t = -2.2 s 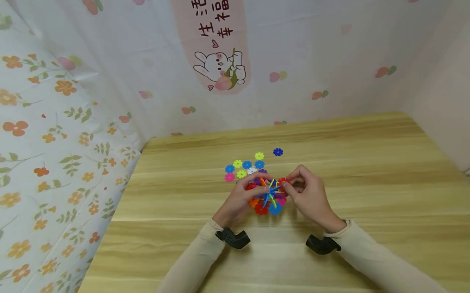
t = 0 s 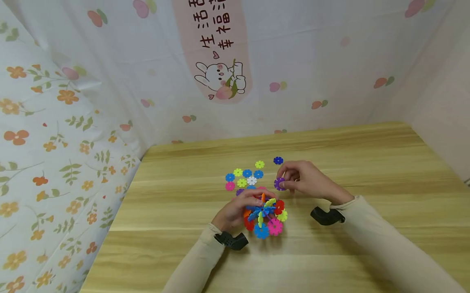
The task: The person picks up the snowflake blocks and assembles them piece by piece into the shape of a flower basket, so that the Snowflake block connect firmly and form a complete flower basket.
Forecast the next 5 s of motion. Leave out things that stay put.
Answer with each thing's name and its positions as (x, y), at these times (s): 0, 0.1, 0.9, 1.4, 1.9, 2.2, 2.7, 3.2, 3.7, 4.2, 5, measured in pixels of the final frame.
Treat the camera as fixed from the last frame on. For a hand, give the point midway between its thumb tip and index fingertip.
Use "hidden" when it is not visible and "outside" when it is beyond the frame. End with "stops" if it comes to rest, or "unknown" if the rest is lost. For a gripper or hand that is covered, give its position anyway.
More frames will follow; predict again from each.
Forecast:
multicolored snowflake block basket: (265, 216) (265, 216) (267, 210) (267, 211) (266, 202) (260, 204) (257, 233) (257, 224) (259, 216) (261, 212) (262, 212)
red snowflake block: (279, 207) (280, 205) (284, 204) (283, 206) (282, 201) (274, 207) (264, 248) (264, 231) (266, 221) (269, 216) (272, 218)
purple snowflake block: (280, 184) (279, 184) (275, 190) (274, 191) (279, 189) (274, 195) (273, 235) (273, 218) (273, 208) (275, 203) (278, 205)
pink snowflake block: (261, 189) (261, 189) (261, 189) (261, 189) (261, 189) (261, 189) (261, 189) (262, 190) (268, 181) (274, 188) (271, 191)
left hand: (272, 201) (272, 199) (275, 198) (274, 196) (263, 185) (261, 190) (265, 219) (263, 207) (263, 199) (264, 197) (266, 194)
right hand: (283, 184) (282, 185) (281, 191) (281, 192) (286, 185) (279, 189) (270, 192) (267, 192) (273, 182) (279, 188) (278, 189)

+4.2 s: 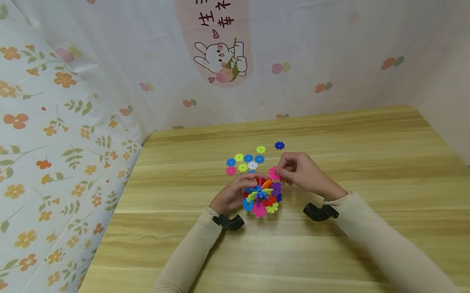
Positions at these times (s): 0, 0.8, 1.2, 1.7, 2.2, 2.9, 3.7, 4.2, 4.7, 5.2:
multicolored snowflake block basket: (262, 197) (263, 197) (265, 197) (263, 193) (262, 181) (251, 173) (252, 173) (253, 179) (256, 185) (258, 188)
red snowflake block: (269, 201) (273, 203) (277, 205) (274, 200) (264, 190) hidden hidden hidden (243, 191) (246, 195)
purple snowflake block: (276, 188) (279, 190) (282, 192) (279, 189) (275, 184) (259, 175) hidden hidden hidden (260, 196)
pink snowflake block: (275, 173) (272, 176) (274, 179) (272, 176) (276, 171) (262, 161) (264, 162) (265, 169) (266, 181) (270, 186)
orange snowflake block: hidden hidden hidden hidden hidden (258, 194) (267, 191) (274, 189) (277, 180) (276, 167)
left hand: (265, 182) (267, 179) (270, 176) (268, 171) (260, 167) (251, 163) (251, 161) (254, 165) (256, 174) (259, 177)
right hand: (280, 173) (279, 174) (278, 174) (275, 172) (279, 167) (269, 185) (272, 190) (275, 190) (282, 181) (280, 167)

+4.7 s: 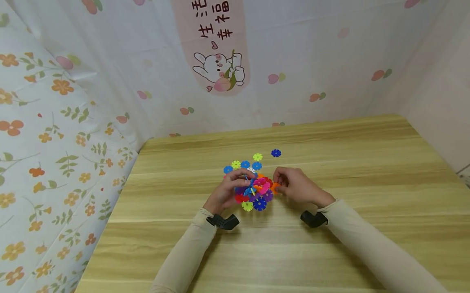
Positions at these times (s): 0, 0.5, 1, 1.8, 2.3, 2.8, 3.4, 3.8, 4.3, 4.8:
multicolored snowflake block basket: (254, 192) (256, 195) (261, 197) (263, 196) (265, 194) (265, 192) (260, 192) (262, 199) (264, 197) (264, 192)
red snowflake block: (241, 198) (244, 201) (250, 202) (255, 205) (260, 204) (262, 201) (245, 194) (245, 199) (248, 197) (249, 193)
purple snowflake block: hidden (258, 202) (265, 202) (269, 206) (273, 204) (274, 201) (254, 202) (254, 209) (257, 206) (258, 200)
pink snowflake block: (264, 187) (268, 193) (274, 194) (277, 195) (281, 193) (280, 191) (267, 200) (268, 209) (271, 206) (271, 199)
orange snowflake block: (275, 186) (274, 173) (272, 176) (271, 178) (274, 177) (276, 178) (274, 190) (276, 197) (279, 194) (279, 187)
dark blue snowflake block: (276, 153) (276, 153) (276, 153) (276, 153) (276, 153) (276, 153) (276, 153) (277, 152) (279, 156) (281, 170)
left hand: (254, 181) (257, 184) (262, 185) (267, 186) (270, 185) (270, 180) (262, 181) (264, 188) (265, 185) (263, 179)
right hand: (279, 187) (278, 174) (277, 176) (280, 180) (282, 180) (281, 178) (281, 180) (281, 156) (282, 158) (284, 168)

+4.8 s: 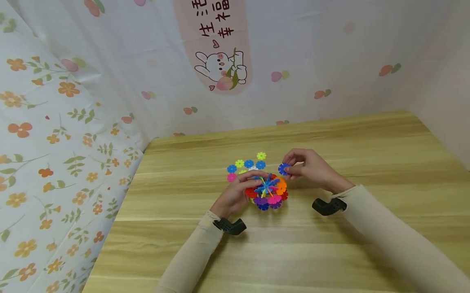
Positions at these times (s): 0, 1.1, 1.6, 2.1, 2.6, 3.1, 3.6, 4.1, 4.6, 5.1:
multicolored snowflake block basket: (267, 191) (269, 195) (269, 186) (259, 188) (250, 200) (252, 197) (258, 191) (261, 191) (267, 193) (264, 186)
red snowflake block: (251, 193) (255, 197) (255, 187) (245, 179) (235, 188) (237, 185) (242, 180) (245, 179) (251, 181) (249, 172)
purple snowflake block: (261, 200) (266, 204) (264, 195) (247, 194) (234, 203) (238, 201) (244, 194) (246, 193) (253, 196) (249, 187)
pink snowflake block: (274, 199) (280, 202) (277, 195) (257, 198) (244, 209) (248, 207) (255, 198) (257, 199) (265, 203) (257, 194)
orange snowflake block: (281, 187) (285, 190) (284, 185) (269, 194) (256, 207) (260, 203) (267, 194) (269, 196) (277, 199) (269, 192)
dark blue snowflake block: (283, 169) (281, 178) (283, 172) (273, 185) (263, 197) (267, 194) (272, 184) (276, 186) (283, 189) (277, 186)
light blue snowflake block: (261, 164) (261, 164) (261, 164) (261, 164) (261, 164) (266, 169) (274, 170) (274, 174) stops
left hand: (266, 179) (270, 182) (266, 172) (260, 179) (249, 192) (251, 188) (255, 181) (258, 180) (265, 182) (257, 169)
right hand: (287, 168) (287, 179) (286, 171) (278, 179) (265, 166) (270, 169) (274, 170) (276, 173) (279, 178) (280, 173)

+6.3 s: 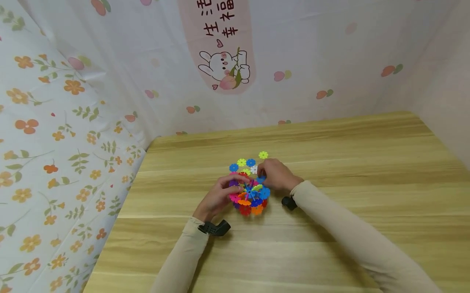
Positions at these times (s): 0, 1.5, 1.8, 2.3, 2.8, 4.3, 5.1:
multicolored snowflake block basket: (250, 195) (248, 187) (257, 192) (263, 192) (267, 192) (259, 179) (262, 178)
purple snowflake block: (234, 184) (232, 176) (242, 180) (248, 179) (251, 179) hidden hidden
pink snowflake block: (235, 198) (232, 191) (241, 194) (249, 193) (253, 195) (243, 182) (244, 183)
orange snowflake block: (245, 202) (242, 195) (251, 199) (259, 198) (264, 199) (252, 184) (253, 183)
light blue snowflake block: (264, 193) (262, 184) (273, 191) (279, 189) (284, 189) (276, 170) (279, 169)
light blue snowflake block: (261, 180) (267, 176) (273, 171) (278, 176) (281, 176) (270, 161) (271, 159)
left hand: (248, 186) (246, 177) (254, 181) (261, 176) (265, 177) (254, 167) (256, 166)
right hand: (263, 181) (271, 179) (275, 171) (282, 175) (284, 177) (287, 193) (287, 180)

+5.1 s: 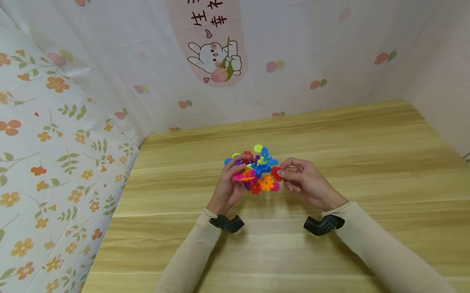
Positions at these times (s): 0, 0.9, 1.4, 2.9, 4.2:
multicolored snowflake block basket: (256, 173) (257, 175) (255, 176) (259, 191) (264, 177)
purple snowflake block: hidden (239, 171) (237, 167) (243, 176) (249, 172)
pink snowflake block: (239, 177) (244, 185) (240, 182) (242, 193) (255, 186)
orange snowflake block: (248, 177) (254, 186) (249, 185) (250, 201) (266, 188)
light blue snowflake block: (273, 162) (271, 163) (271, 169) (274, 194) (280, 172)
light blue snowflake block: (265, 152) (263, 155) (266, 159) (275, 182) (275, 165)
pink snowflake block: (275, 186) (275, 186) (275, 186) (267, 173) (264, 161)
left hand: (250, 160) (258, 169) (254, 168) (262, 180) (263, 170)
right hand: (282, 173) (280, 171) (282, 178) (272, 171) (274, 165)

